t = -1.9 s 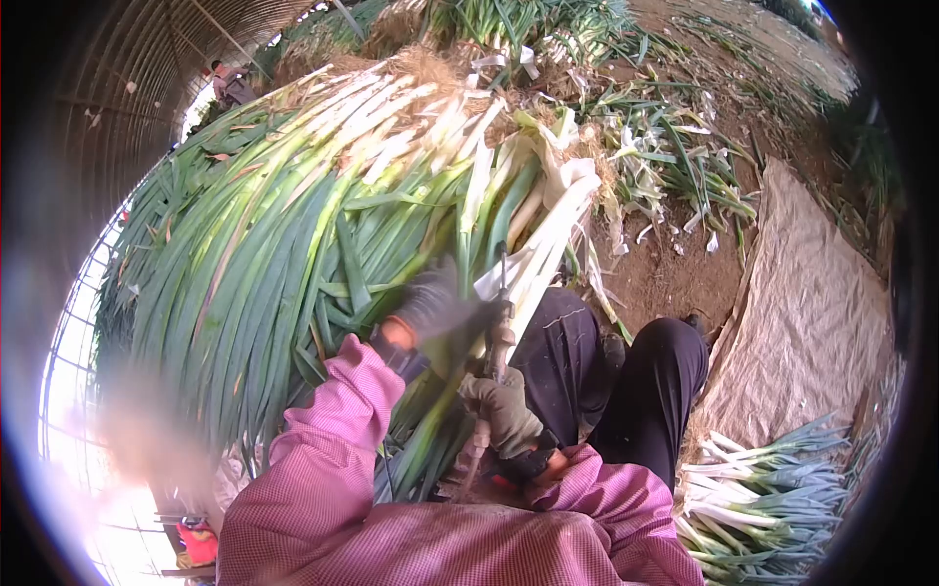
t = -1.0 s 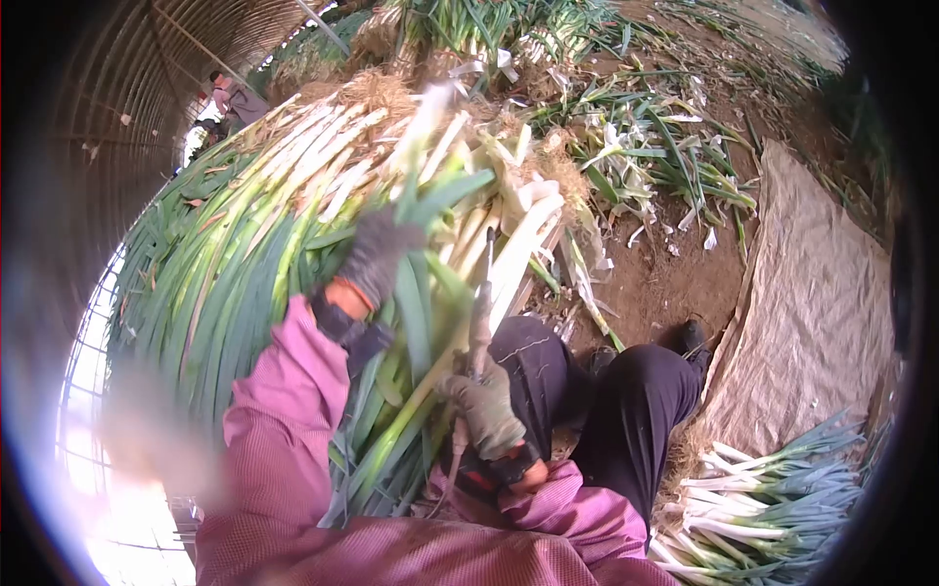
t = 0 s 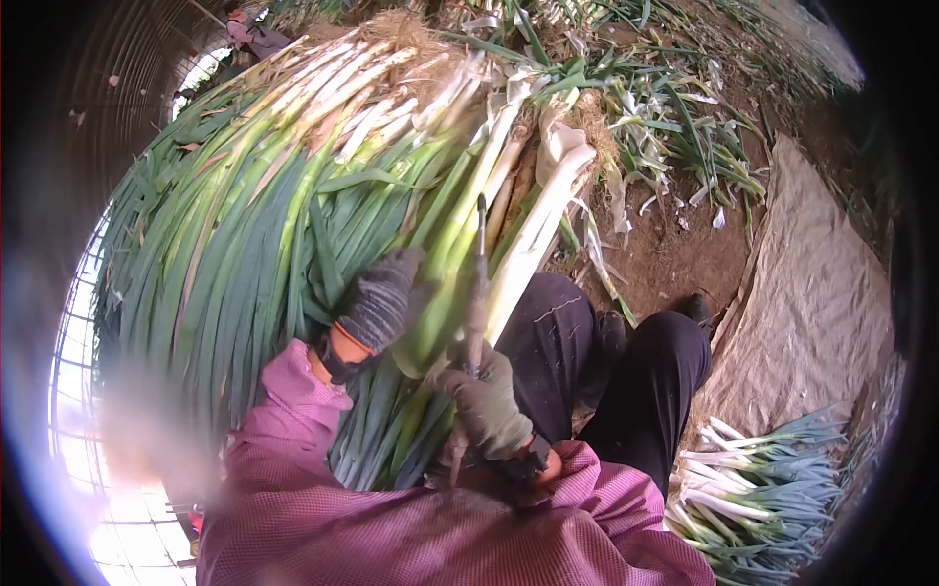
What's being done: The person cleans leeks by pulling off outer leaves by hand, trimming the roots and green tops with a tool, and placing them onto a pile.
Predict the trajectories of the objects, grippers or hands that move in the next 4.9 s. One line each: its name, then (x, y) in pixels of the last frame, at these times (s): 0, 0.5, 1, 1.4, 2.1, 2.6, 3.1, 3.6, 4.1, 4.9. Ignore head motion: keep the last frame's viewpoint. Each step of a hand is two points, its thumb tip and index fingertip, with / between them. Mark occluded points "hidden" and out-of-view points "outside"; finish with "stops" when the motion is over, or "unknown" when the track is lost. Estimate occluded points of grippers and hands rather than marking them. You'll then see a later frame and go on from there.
metal nozzle tool with hose: (475, 315) (449, 337) (447, 330) (433, 322) (416, 356) (437, 341) (436, 388) (449, 391) (458, 383) (440, 373)
long leek: (448, 249) (443, 254) (413, 325) (392, 329) (386, 357) (403, 359) (391, 350) stops
long leek: hidden hidden hidden hidden hidden hidden (336, 279) (396, 288) (384, 324) (365, 339)
left hand: (433, 284)/(422, 252) (446, 278)/(425, 259) (387, 407)/(387, 392) (372, 407)/(385, 399) (389, 416)/(396, 393) (405, 444)/(382, 406) (361, 288)/(348, 249) (441, 315)/(432, 289) (441, 355)/(442, 336) (402, 388)/(394, 352)
right hand: (431, 375)/(439, 357) (413, 383)/(422, 374) (411, 381)/(422, 370) (400, 357)/(409, 352) (383, 405)/(395, 394) (401, 381)/(416, 372) (403, 436)/(414, 424) (414, 437)/(427, 421) (429, 426)/(440, 421) (406, 417)/(414, 405)

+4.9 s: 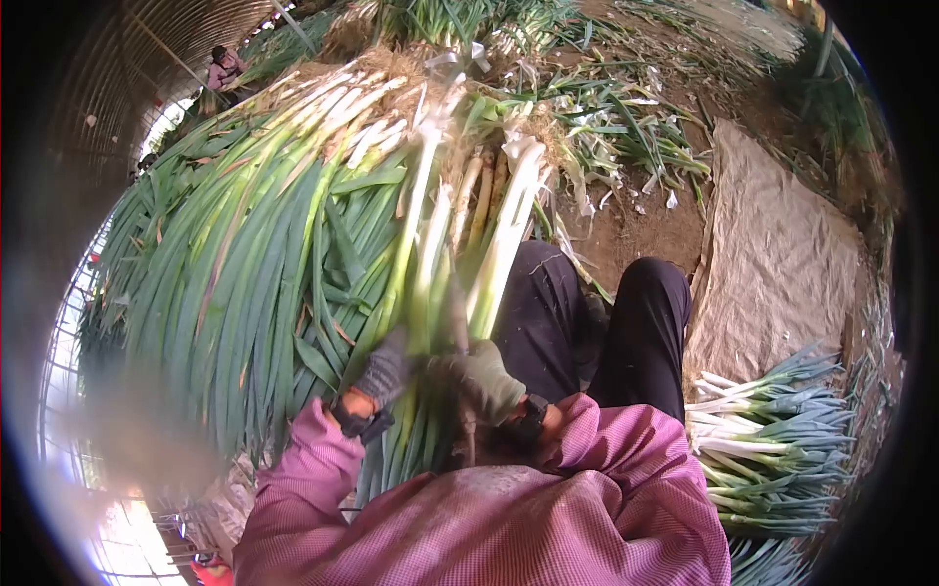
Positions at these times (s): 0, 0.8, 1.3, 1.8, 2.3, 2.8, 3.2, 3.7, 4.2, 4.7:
metal nozzle tool with hose: (458, 319) (434, 295) (426, 331) (448, 339) (469, 331) (462, 331) (471, 327) (460, 330) (470, 311) (471, 273)
long leek: (396, 286) (395, 311) (385, 298) (360, 216) (401, 249) stops
long leek: hidden hidden hidden (406, 260) (406, 260) (420, 216) (420, 249) stops
slender leek: hidden hidden hidden (454, 237) (454, 237) (455, 238) (455, 239) (450, 224) (463, 239) (453, 280)
left hand: (418, 358)/(407, 327) (376, 354)/(403, 359) (375, 350)/(390, 342) (353, 234)/(343, 217) (438, 328)/(432, 291) (420, 246)/(412, 233) (447, 286)/(435, 276) (434, 273)/(432, 260) (449, 294)/(436, 280) (426, 359)/(428, 348)
right hand: (433, 362)/(437, 357) (415, 343)/(420, 336) (408, 379)/(417, 369) (426, 386)/(430, 377) (450, 379)/(454, 378) (438, 384)/(439, 370) (445, 377)/(445, 367) (436, 366)/(437, 360) (438, 353)/(441, 351) (439, 310)/(447, 311)

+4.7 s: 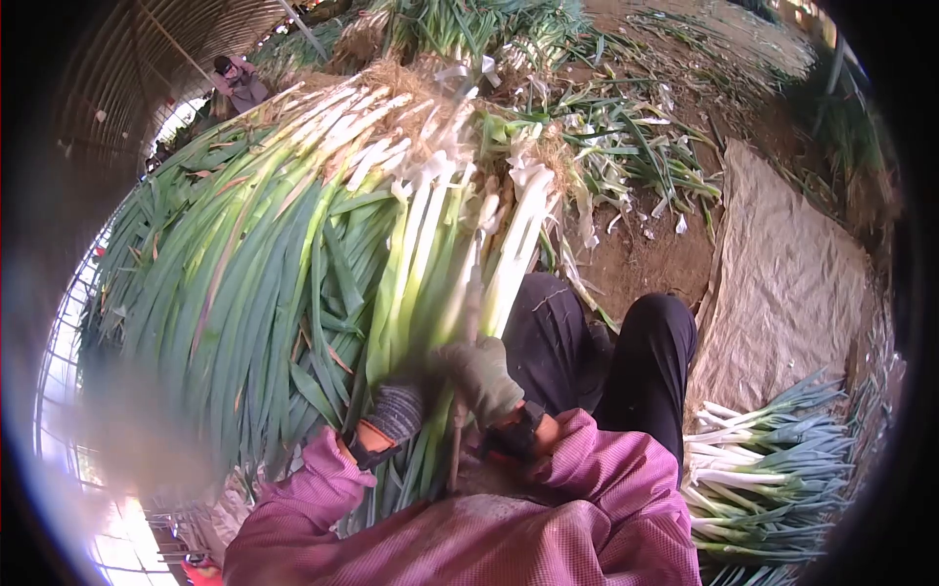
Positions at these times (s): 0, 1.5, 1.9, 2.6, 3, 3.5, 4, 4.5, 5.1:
metal nozzle tool with hose: (471, 311) (481, 322) (513, 331) (556, 239) (583, 304) hidden hidden hidden hidden
slender leek: (455, 308) (445, 311) (487, 247) stops
bunch of white-stemmed leeks: (511, 271) (511, 271) (503, 286) (510, 267) (508, 291) (508, 254) (514, 251) (511, 246) (507, 237)
left hand: (424, 388)/(427, 376) (424, 373)/(423, 350) (492, 349)/(477, 330) (504, 328)/(485, 311) (495, 334)/(478, 340) (354, 3)/(370, 12) (523, 299)/(502, 257) (521, 287)/(515, 270) (523, 277)/(528, 262)
right hand: (436, 349)/(445, 348) (443, 365)/(446, 364) (476, 377)/(479, 367) (530, 264)/(531, 265) (575, 295)/(579, 301) (516, 253)/(524, 249) (520, 240)/(517, 235) (548, 208)/(581, 136) (513, 231)/(498, 196)

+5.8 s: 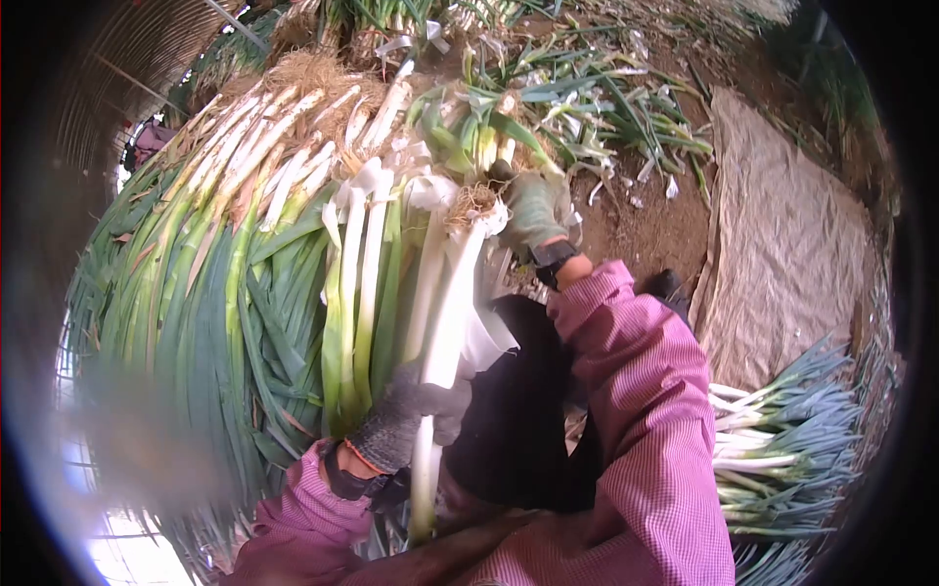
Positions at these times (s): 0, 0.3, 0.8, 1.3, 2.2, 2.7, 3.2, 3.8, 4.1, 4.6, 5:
slender leek: (423, 293) (423, 293) (423, 293) (423, 293) (423, 293) (408, 359) (452, 458) (456, 448) (497, 454) (806, 481) (749, 506)
bunch of white-stemmed leeks: (443, 352) (413, 467) (433, 389) (392, 435) (728, 513) (756, 493) hidden hidden hidden hidden hidden
clump of white leek skins: (531, 198) (544, 136) (544, 201) stops
pair of leeks: hidden hidden (364, 335) (364, 335) (364, 335) (364, 335) (364, 335) (364, 335) (364, 335) (371, 326) (366, 308)
left hand: (460, 396)/(472, 374) (409, 512)/(411, 486) (455, 447)/(459, 415) (427, 469)/(429, 449) (393, 371)/(387, 343) (412, 439)/(408, 425) (421, 516)/(428, 504) (429, 507)/(429, 494) (476, 518)/(478, 497) (379, 369)/(356, 348) (365, 363)/(342, 341)
right hand: (491, 211)/(494, 182) (525, 171)/(537, 155) (499, 273)/(501, 207) (573, 224)/(577, 167) (707, 502)/(712, 496) (753, 412)/(779, 392) (593, 147)/(592, 139) (653, 205)/(657, 179) (534, 425)/(503, 401) (768, 499)/(773, 498) (723, 484)/(734, 482)

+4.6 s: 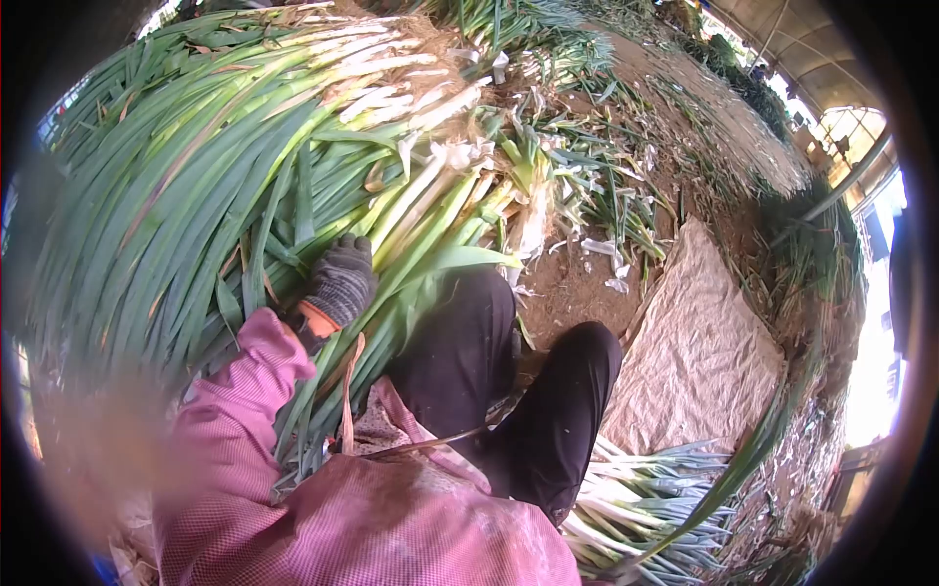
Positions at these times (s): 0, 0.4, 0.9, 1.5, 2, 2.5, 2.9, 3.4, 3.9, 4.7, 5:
slender leek: (675, 535) (616, 543) hidden hidden hidden hidden hidden hidden hidden hidden hidden
pair of leeks: (384, 234) (390, 219) (444, 300) (388, 289) (408, 325) (412, 327) (441, 343) (712, 513) (645, 521) hidden hidden
handful of leek peelings: hidden hidden hidden hidden hidden hidden hidden (432, 293) (437, 261) (557, 183) (545, 142)
left hand: (369, 273)/(361, 247) (363, 261)/(356, 234) (413, 354)/(410, 313) (367, 352)/(352, 329) (373, 368)/(368, 334) (376, 369)/(371, 335) (410, 385)/(411, 352) (390, 336)/(360, 276) (420, 312)/(402, 269) (573, 149)/(570, 145) (563, 94)/(555, 88)
right hand: (635, 543)/(639, 545) (593, 516)/(602, 520) (541, 271)/(575, 227) (545, 225)/(567, 201) (577, 201)/(587, 184) (589, 204)/(601, 199) (474, 308)/(464, 280) (677, 526)/(687, 525) (620, 490)/(624, 488) (529, 420)/(523, 418) (576, 266)/(574, 263)

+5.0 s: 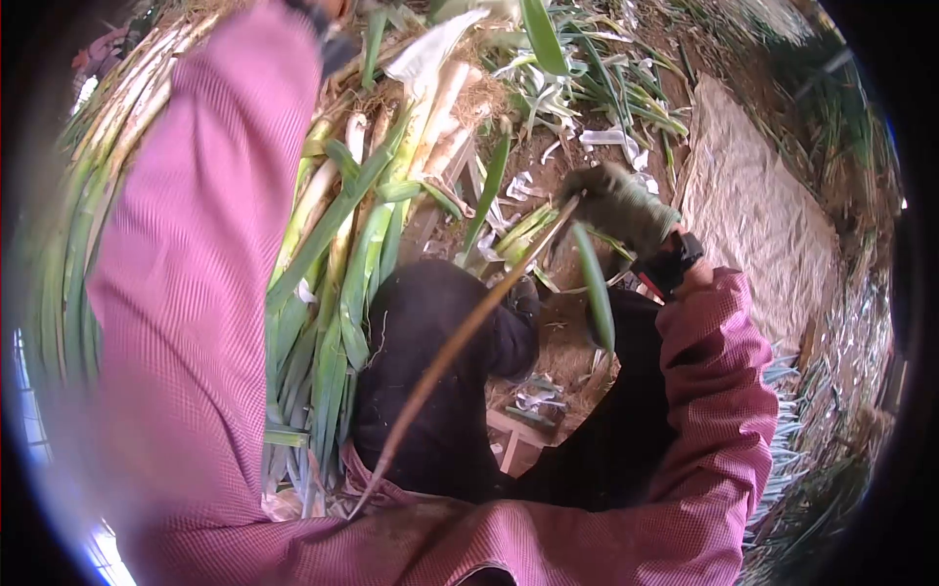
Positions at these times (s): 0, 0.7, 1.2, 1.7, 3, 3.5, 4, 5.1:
metal nozzle tool with hose: (584, 190) (410, 442) (373, 441) (376, 388) (382, 368) (348, 401) (337, 391) (305, 399)
long leek: hidden hidden (313, 284) (343, 270) (352, 196) (326, 305) (319, 327) (285, 340)
left hand: outside (417, 515)/(418, 478) (329, 353)/(309, 335) (327, 266)/(323, 273) (360, 259)/(336, 231) (319, 373)/(309, 341) (308, 431)/(298, 409) (284, 446)/(292, 436)
right hand: (569, 212)/(564, 209) (406, 522)/(456, 457) (343, 465)/(343, 460) (340, 421)/(347, 397) (345, 427)/(356, 392) (324, 464)/(332, 435) (312, 447)/(327, 421) (282, 453)/(298, 413)

